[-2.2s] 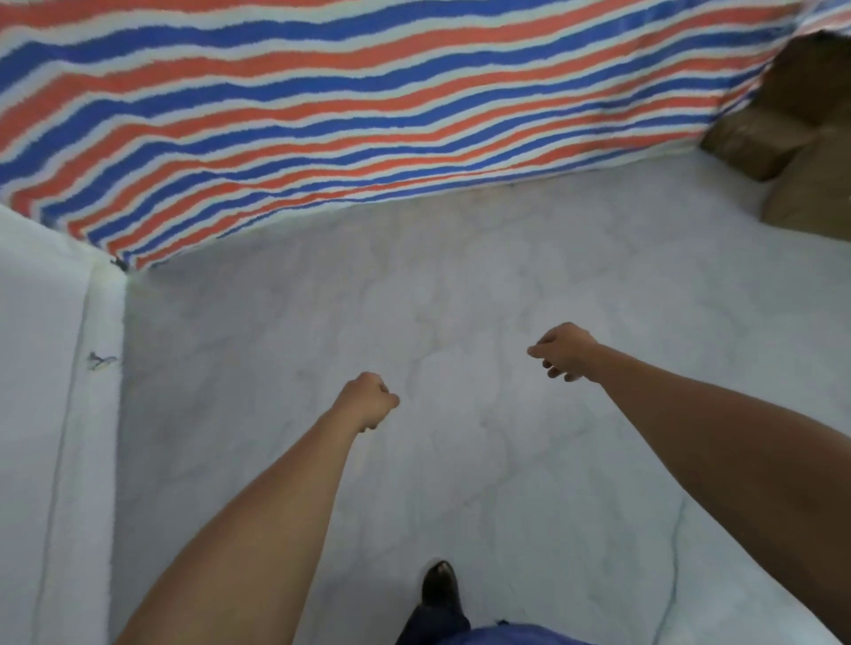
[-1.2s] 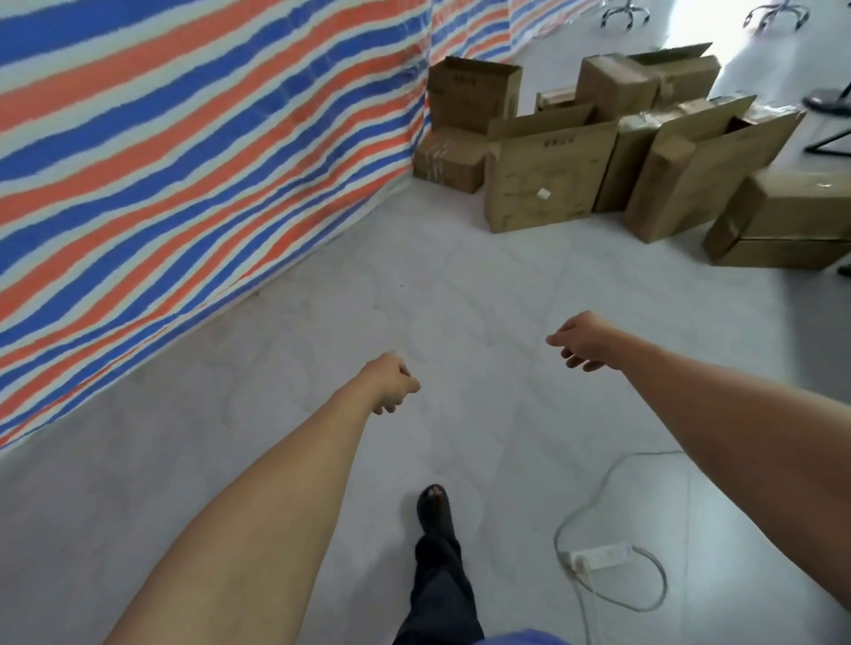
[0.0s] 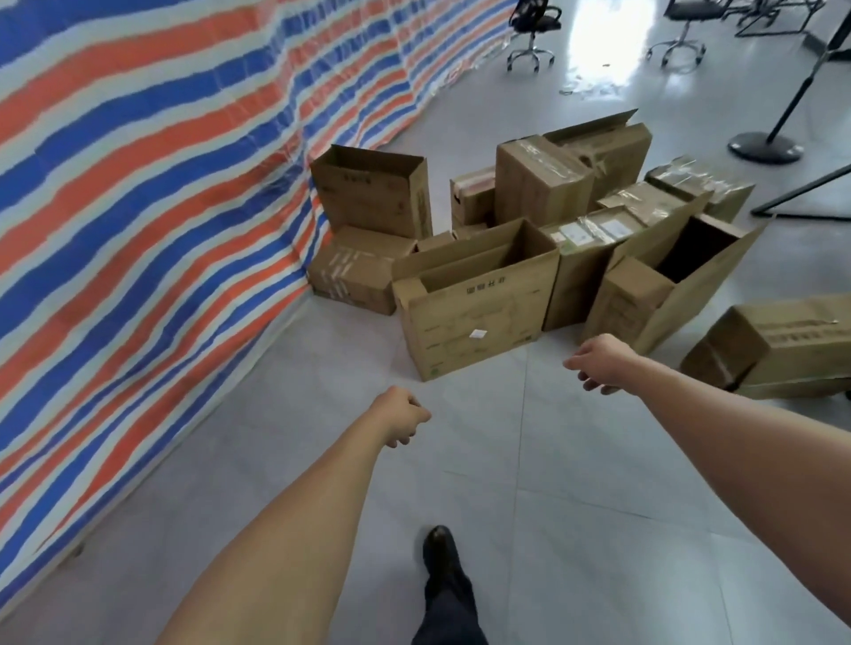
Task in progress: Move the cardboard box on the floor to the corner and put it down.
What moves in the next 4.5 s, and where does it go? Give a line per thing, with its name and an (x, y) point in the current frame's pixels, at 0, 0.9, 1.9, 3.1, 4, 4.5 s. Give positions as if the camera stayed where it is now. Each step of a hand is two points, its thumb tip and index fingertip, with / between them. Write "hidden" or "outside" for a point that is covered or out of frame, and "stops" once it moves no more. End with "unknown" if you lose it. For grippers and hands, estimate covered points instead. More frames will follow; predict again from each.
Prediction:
open cardboard box with raised flaps: (476, 299) (476, 299) (480, 302) (289, 377) outside outside
left hand: (428, 413)/(420, 421) (442, 227)/(440, 234) (483, 273)/(483, 278) (250, 381)/(266, 401) outside unknown
right hand: (565, 362)/(575, 368) (507, 200)/(513, 203) (478, 233)/(485, 233) (253, 259)/(248, 257) outside unknown

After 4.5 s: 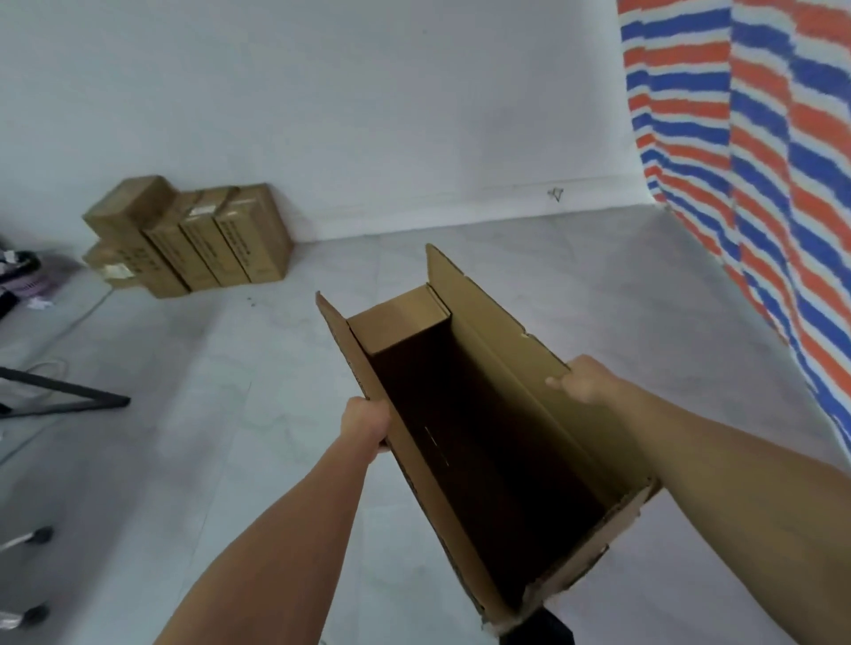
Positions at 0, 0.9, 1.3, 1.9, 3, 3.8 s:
open cardboard box with raised flaps: (481, 439) (343, 221) (302, 184) (277, 157) (270, 190) (259, 185)
left hand: (381, 409)/(385, 410) (280, 205)/(283, 211) (251, 173)/(249, 172) (237, 156)/(240, 158) (250, 190)/(250, 193) (232, 181)/(230, 184)
right hand: (544, 379)/(561, 384) (367, 201)/(383, 206) (326, 170)/(335, 177) (296, 143)/(301, 147) (291, 192)/(294, 197) (273, 175)/(278, 182)

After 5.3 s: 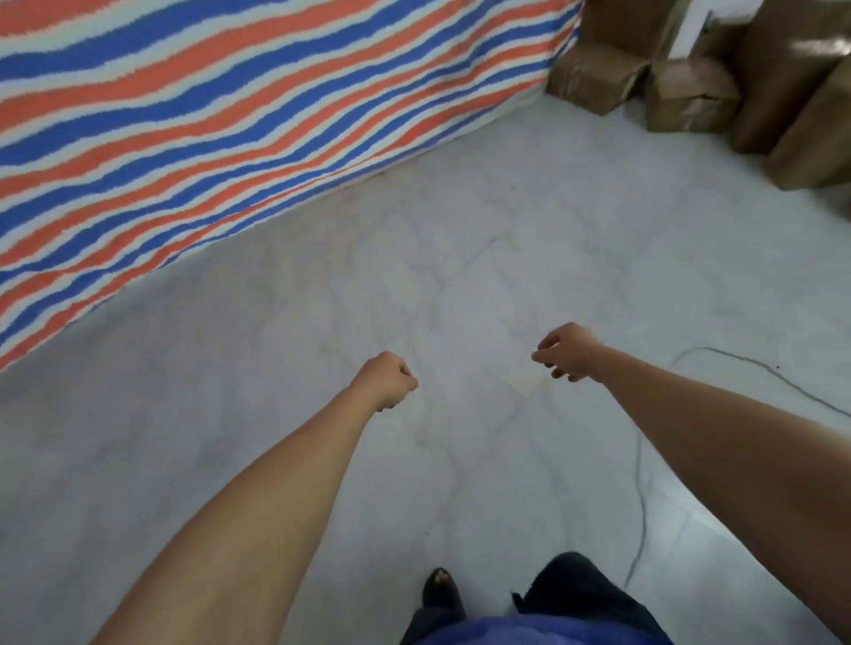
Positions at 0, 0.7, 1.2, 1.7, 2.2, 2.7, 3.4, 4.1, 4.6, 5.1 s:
left hand: (413, 380)/(409, 386) (668, 167)/(657, 175) (740, 79)/(729, 87) outside outside outside outside outside outside outside
right hand: (535, 358)/(541, 358) (772, 183)/(777, 192) (848, 122)/(848, 132) outside outside outside outside outside outside outside

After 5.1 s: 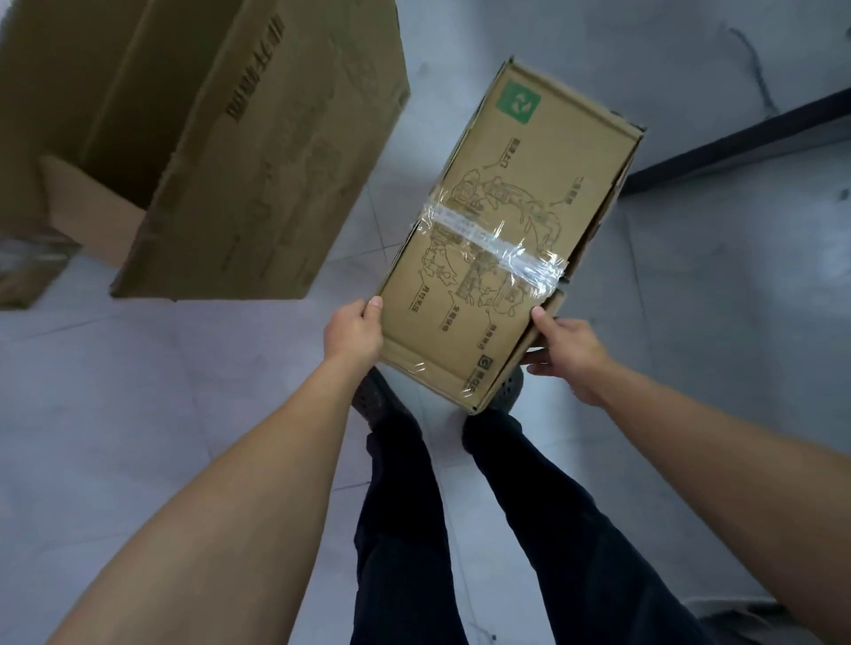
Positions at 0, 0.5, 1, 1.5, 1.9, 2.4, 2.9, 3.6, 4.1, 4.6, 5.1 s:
taped cardboard box with green logo: (505, 239) (437, 311) outside outside outside outside outside outside outside outside outside
left hand: (373, 295)/(382, 321) (351, 441)/(358, 480) outside outside outside outside outside outside outside outside outside
right hand: (535, 312)/(519, 340) (511, 397)/(499, 400) outside outside outside outside outside outside outside outside outside

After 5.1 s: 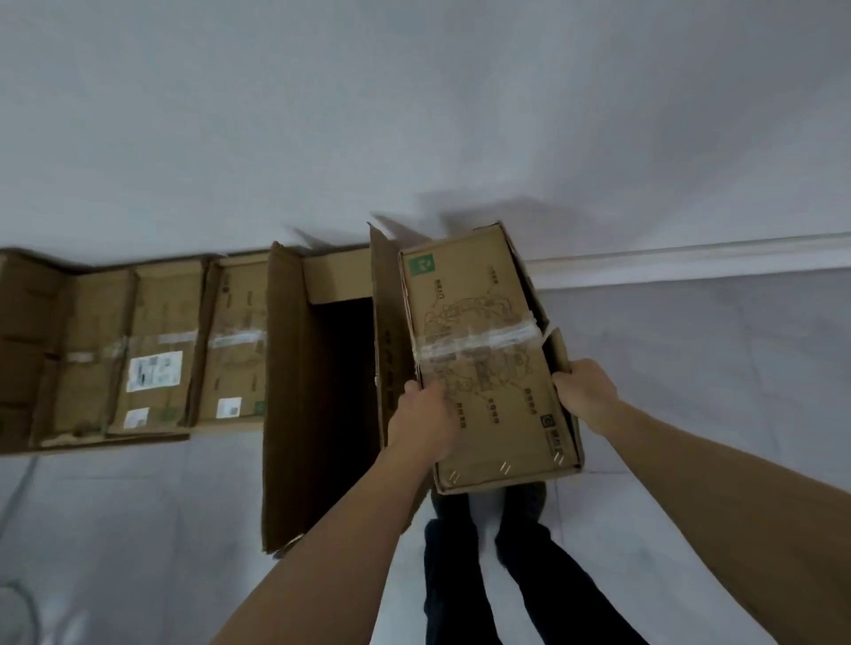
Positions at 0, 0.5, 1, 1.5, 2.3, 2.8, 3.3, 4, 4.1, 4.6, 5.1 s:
taped cardboard box with green logo: (488, 359) (452, 318) (444, 322) (444, 322) hidden hidden hidden hidden hidden hidden hidden
left hand: (450, 409)/(443, 382) (439, 382)/(428, 356) (429, 395)/(429, 396) (582, 615)/(577, 581) unknown
right hand: (559, 381)/(558, 398) (500, 351)/(494, 360) (517, 383)/(526, 377) outside unknown

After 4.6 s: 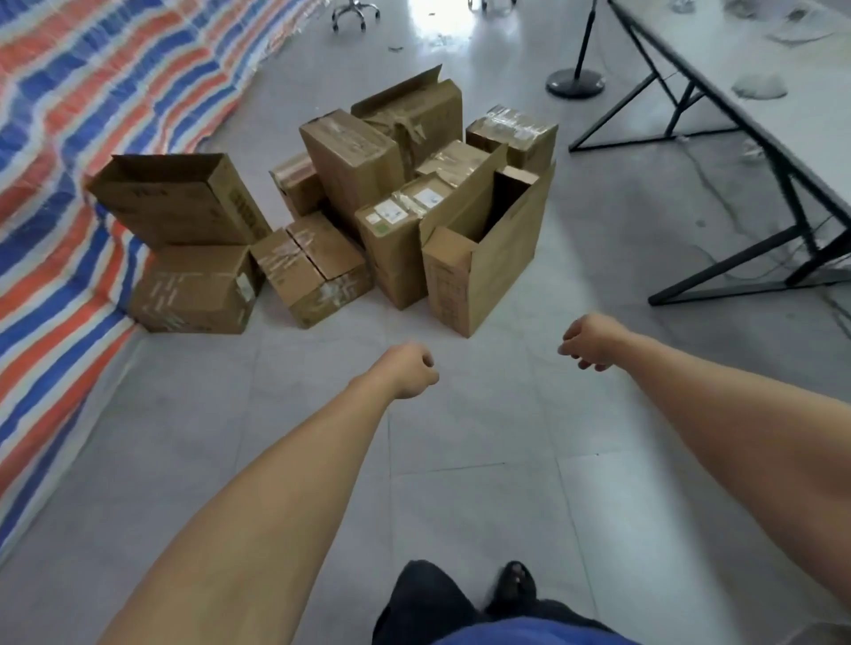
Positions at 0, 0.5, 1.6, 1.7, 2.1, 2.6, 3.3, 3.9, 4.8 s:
open cardboard box with pale end flaps: (485, 242) (485, 242) (500, 231) (505, 236) (499, 232) (489, 212) (413, 321) outside outside
left hand: (436, 372)/(430, 370) (436, 223)/(432, 229) (451, 188)/(446, 189) (451, 193)/(446, 194) (448, 179)/(448, 180) (446, 154)/(442, 160) (375, 295)/(365, 310) outside unknown
right hand: (561, 351)/(566, 348) (532, 211)/(536, 213) (511, 196)/(523, 201) (514, 206)/(522, 211) (524, 191)/(525, 188) (527, 161)/(529, 160) (455, 227)/(460, 227) (198, 551)/(210, 542) unknown

